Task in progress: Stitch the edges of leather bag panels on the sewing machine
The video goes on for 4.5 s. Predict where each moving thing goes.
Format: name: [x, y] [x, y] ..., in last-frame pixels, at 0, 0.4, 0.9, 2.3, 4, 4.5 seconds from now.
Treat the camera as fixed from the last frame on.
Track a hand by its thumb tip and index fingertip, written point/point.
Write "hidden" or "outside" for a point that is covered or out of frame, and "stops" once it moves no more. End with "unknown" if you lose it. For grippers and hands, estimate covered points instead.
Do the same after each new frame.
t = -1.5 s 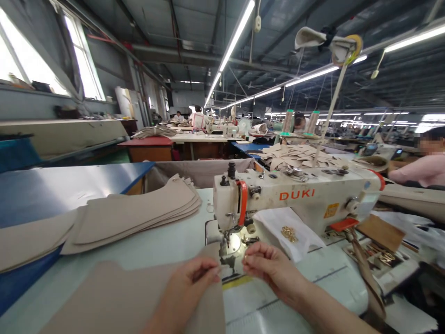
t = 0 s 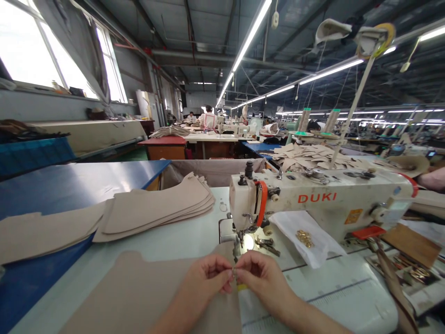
small beige leather tab: [231, 273] [227, 266] [226, 278] [231, 272] [239, 256] [239, 261]
left hand: [236, 272]/[231, 274] [231, 261]/[232, 263] [227, 281]/[226, 280] [229, 274]/[227, 274] [237, 262]/[239, 271] [238, 262]/[240, 269]
right hand: [234, 272]/[237, 272] [233, 266]/[237, 264] [228, 288]/[230, 277] [238, 272]/[235, 275] unknown

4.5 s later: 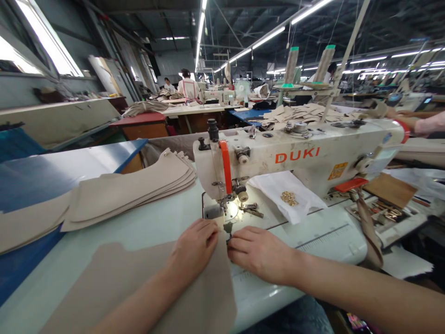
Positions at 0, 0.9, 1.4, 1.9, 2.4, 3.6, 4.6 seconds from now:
beige leather bag panel: [143, 286] [143, 286] [143, 286] [143, 286] [144, 283] [160, 259] [155, 260]
small beige leather tab: [218, 230] [221, 232] [221, 231] [221, 231] [220, 229] [225, 211] [224, 214]
left hand: [216, 231]/[220, 237] [219, 230]/[222, 234] [219, 230]/[223, 233] [221, 230]/[223, 234] [218, 234]/[224, 234] [222, 212]/[226, 214] [220, 221]/[226, 216]
right hand: [233, 263]/[233, 260] [224, 262]/[225, 260] [224, 261]/[226, 260] [224, 259]/[225, 257] [224, 252]/[224, 249] [229, 228]/[228, 227] [229, 233]/[232, 232]

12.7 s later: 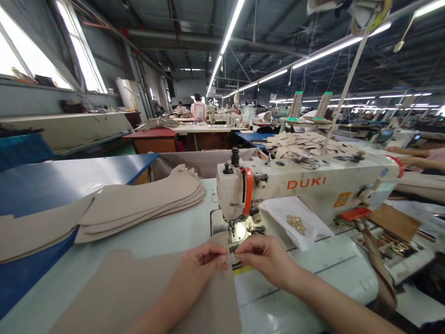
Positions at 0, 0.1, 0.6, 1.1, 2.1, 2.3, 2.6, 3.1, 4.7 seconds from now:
small gold metal ring: [235, 253] [234, 254] [225, 254] [225, 252] [226, 256] [228, 252] [228, 254] [228, 255] hidden
small beige leather tab: [228, 257] [229, 257] [227, 254] [220, 252] [223, 258] [224, 254] [225, 255] [224, 257] [227, 247]
left hand: [227, 258]/[227, 256] [228, 257]/[226, 256] [227, 255]/[222, 253] [222, 246]/[223, 247] [221, 261]/[220, 263] [224, 258]/[220, 260] [225, 257]/[220, 256] [220, 259]/[219, 259] [225, 252]/[227, 262]
right hand: [237, 259]/[236, 261] [237, 258]/[235, 257] [228, 254]/[228, 251] [226, 249]/[228, 250] [232, 261]/[229, 266] [231, 258]/[230, 261] [230, 259]/[230, 262] [229, 258]/[227, 259] unknown

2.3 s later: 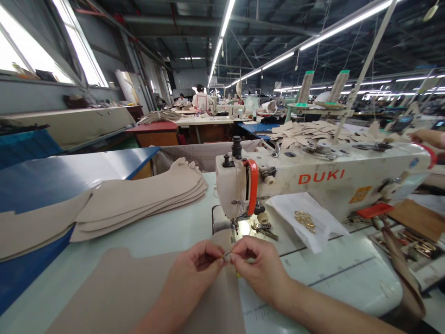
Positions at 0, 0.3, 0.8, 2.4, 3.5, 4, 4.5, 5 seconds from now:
left hand: [225, 260]/[221, 262] [226, 260]/[222, 258] [221, 261]/[220, 262] [227, 253]/[230, 263] [227, 254]/[231, 260] [228, 253]/[231, 260] [228, 254]/[231, 260] [231, 251]/[233, 258]

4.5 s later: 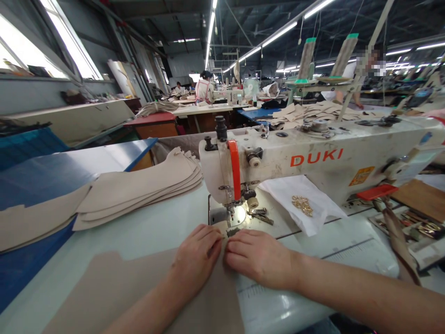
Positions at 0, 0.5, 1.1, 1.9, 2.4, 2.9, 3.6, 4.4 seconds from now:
beige leather bag panel: [145, 291] [145, 291] [145, 291] [143, 293] [162, 262] [162, 258] [160, 262] [160, 256]
small beige leather tab: [224, 239] [225, 238] [225, 237] [225, 234] [231, 218] stops
left hand: [220, 239]/[224, 244] [223, 237]/[226, 242] [225, 237]/[227, 243] [222, 239]/[229, 237] [230, 220]/[235, 220] [230, 218]/[234, 218] [230, 218]/[234, 218] [227, 229]/[232, 221]
right hand: [230, 268]/[231, 265] [229, 272]/[232, 269] [229, 267]/[230, 264] [230, 256]/[230, 252] [236, 236]/[235, 233] [238, 232]/[235, 231] [237, 232]/[234, 231] [236, 238]/[239, 237]

